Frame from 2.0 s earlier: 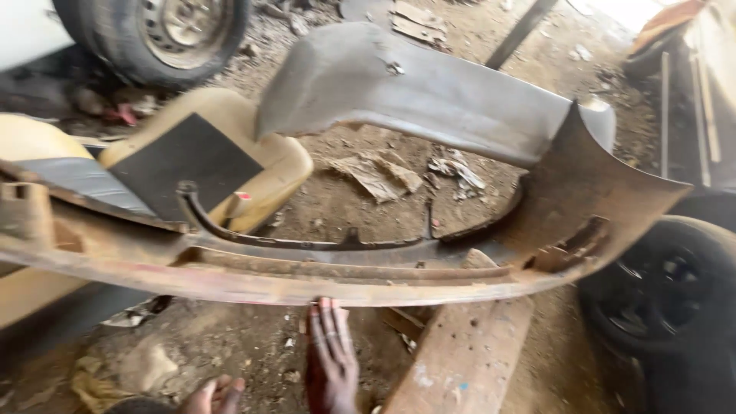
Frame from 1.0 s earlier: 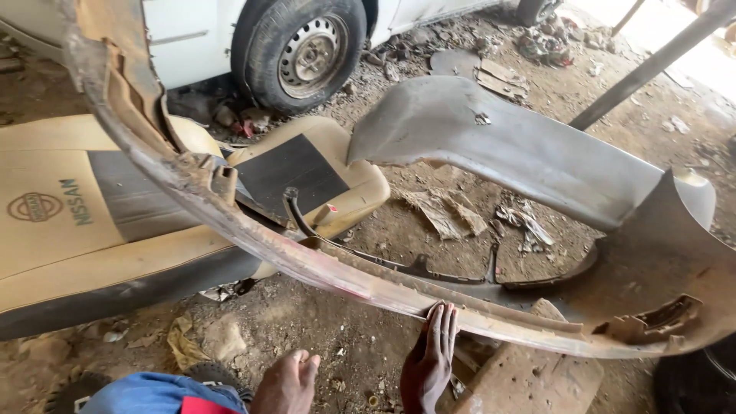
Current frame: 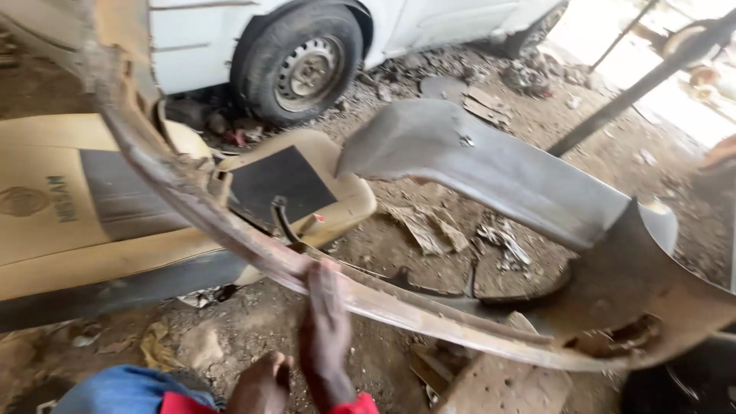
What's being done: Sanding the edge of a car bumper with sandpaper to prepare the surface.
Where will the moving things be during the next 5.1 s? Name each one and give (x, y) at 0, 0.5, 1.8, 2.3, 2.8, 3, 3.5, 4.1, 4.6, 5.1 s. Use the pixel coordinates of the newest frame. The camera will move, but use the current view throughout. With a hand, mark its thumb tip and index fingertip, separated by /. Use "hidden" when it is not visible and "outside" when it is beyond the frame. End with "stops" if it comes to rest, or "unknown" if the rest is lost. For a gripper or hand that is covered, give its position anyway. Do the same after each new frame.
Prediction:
small piece of sandpaper: (315, 275) (410, 317) (240, 224) (298, 262) (352, 297) (394, 315) (346, 297) (444, 324) (488, 327) (507, 335)
right hand: (290, 275)/(290, 261) (420, 346)/(416, 317) (263, 275)/(261, 237) unknown

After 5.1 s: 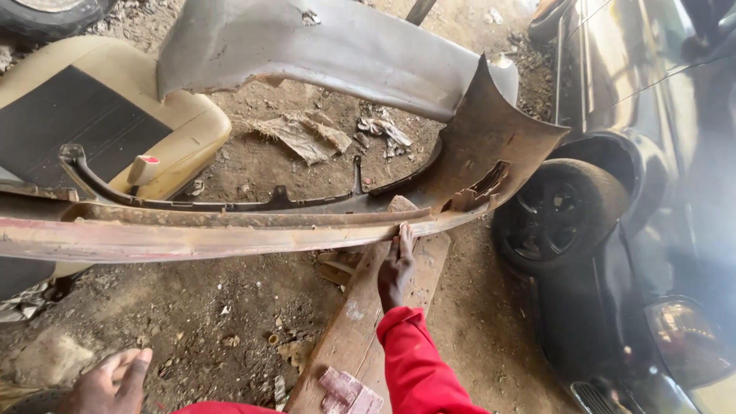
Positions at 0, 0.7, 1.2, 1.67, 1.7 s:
small piece of sandpaper: (400, 233) (368, 241) (405, 231) (425, 222) (424, 222)
right hand: (392, 241)/(402, 227) (369, 252)/(376, 233) (393, 241)/(386, 233) (430, 224)/(434, 219) (427, 225)/(431, 219)

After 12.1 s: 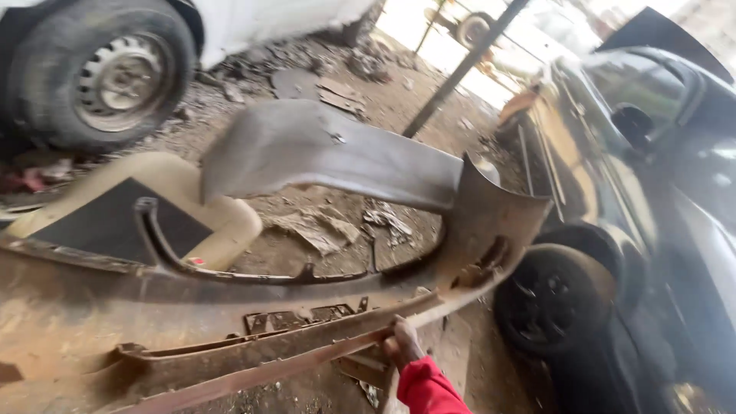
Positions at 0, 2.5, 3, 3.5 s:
dusty brown car bumper: (282, 316) (244, 188) (138, 237) (164, 257)
right hand: (386, 318)/(385, 318) (385, 218)/(385, 208) unknown

